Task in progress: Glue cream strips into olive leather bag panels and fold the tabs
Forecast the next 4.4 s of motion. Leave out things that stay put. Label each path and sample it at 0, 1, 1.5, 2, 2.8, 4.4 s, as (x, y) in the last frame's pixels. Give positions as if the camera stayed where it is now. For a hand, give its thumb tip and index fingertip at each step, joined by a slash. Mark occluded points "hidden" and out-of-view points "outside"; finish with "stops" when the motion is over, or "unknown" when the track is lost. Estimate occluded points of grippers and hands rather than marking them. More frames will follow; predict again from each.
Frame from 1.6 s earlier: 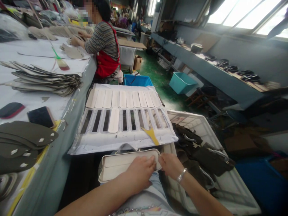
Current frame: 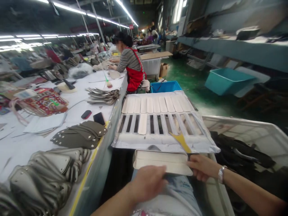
olive leather bag with cream strip: (162, 162) (167, 165) (167, 169) (166, 166) (162, 166) (164, 162)
right hand: (183, 163)/(192, 167) (186, 156)/(184, 155) (186, 159)/(189, 163) (181, 158)/(177, 157) (168, 156)/(162, 157) (176, 154)/(170, 151)

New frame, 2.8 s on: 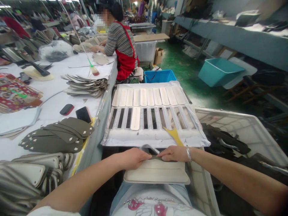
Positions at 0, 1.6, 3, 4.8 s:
olive leather bag with cream strip: (156, 171) (159, 167) (156, 167) (150, 160)
left hand: (144, 162)/(154, 160) (141, 161)/(139, 161) (169, 176)/(167, 174) (132, 166)/(131, 168)
right hand: (162, 160)/(156, 158) (171, 156)/(164, 152) (180, 174)/(176, 187) unknown

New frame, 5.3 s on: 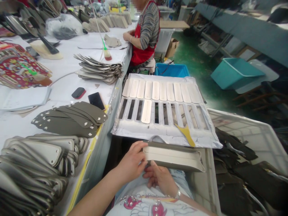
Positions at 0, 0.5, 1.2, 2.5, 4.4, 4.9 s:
olive leather bag with cream strip: (171, 157) (176, 161) (178, 161) (177, 164) (185, 165) (177, 164)
yellow plastic scraper: (186, 133) (186, 133) (186, 133) (198, 159) (224, 175) (217, 189)
left hand: (144, 160)/(145, 164) (144, 164)/(148, 160) (186, 177)/(187, 152) (203, 146)/(194, 156) (219, 161)/(206, 161) (202, 180)/(204, 154)

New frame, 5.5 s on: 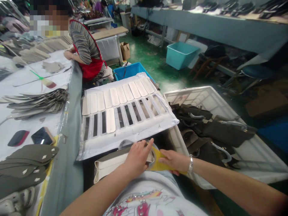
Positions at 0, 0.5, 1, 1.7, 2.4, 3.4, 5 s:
olive leather bag with cream strip: (122, 163) (121, 163) (119, 161) (120, 164) (120, 162) (114, 168) hidden
yellow plastic scraper: (162, 162) (159, 163) (152, 157) (167, 138) (161, 130) (124, 144) (98, 153)
left hand: (145, 162)/(152, 139) (143, 161)/(153, 143) (142, 159)/(149, 139) (145, 167)/(147, 149) (145, 166)/(146, 148) (75, 175)/(82, 159) unknown
right hand: (158, 160)/(162, 161) (155, 160)/(157, 162) (149, 156)/(150, 159) (158, 136)/(156, 139) (152, 131)/(151, 131) (120, 147)/(120, 143) (83, 166)/(95, 158)

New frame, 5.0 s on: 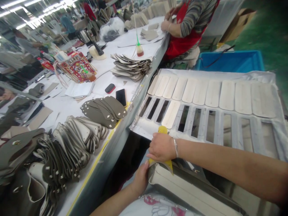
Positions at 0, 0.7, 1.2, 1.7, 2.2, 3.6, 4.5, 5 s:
olive leather bag with cream strip: hidden (195, 195) (183, 197) (194, 206) (194, 203) (198, 192) (194, 200) (200, 200)
yellow plastic scraper: (163, 153) (175, 169) (196, 199) outside (154, 209) (152, 181) (147, 190) (152, 193)
right hand: (147, 156)/(155, 153) (159, 156)/(164, 159) (184, 187)/(190, 188) (167, 215)/(166, 210) (154, 195)/(151, 194) (150, 180)/(143, 187) (149, 181)/(145, 189) (153, 184)/(149, 195)

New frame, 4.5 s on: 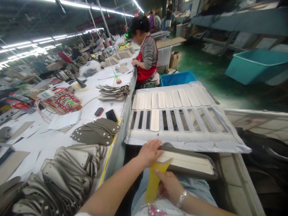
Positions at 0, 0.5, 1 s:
olive leather bag with cream strip: (184, 163) (188, 163) (178, 165)
yellow plastic scraper: (154, 177) (159, 177) (178, 144)
left hand: (161, 152)/(160, 143) (164, 148)/(161, 148) (151, 161)/(150, 148)
right hand: (153, 168)/(153, 178) (157, 169)/(157, 180) (174, 145)/(170, 145)

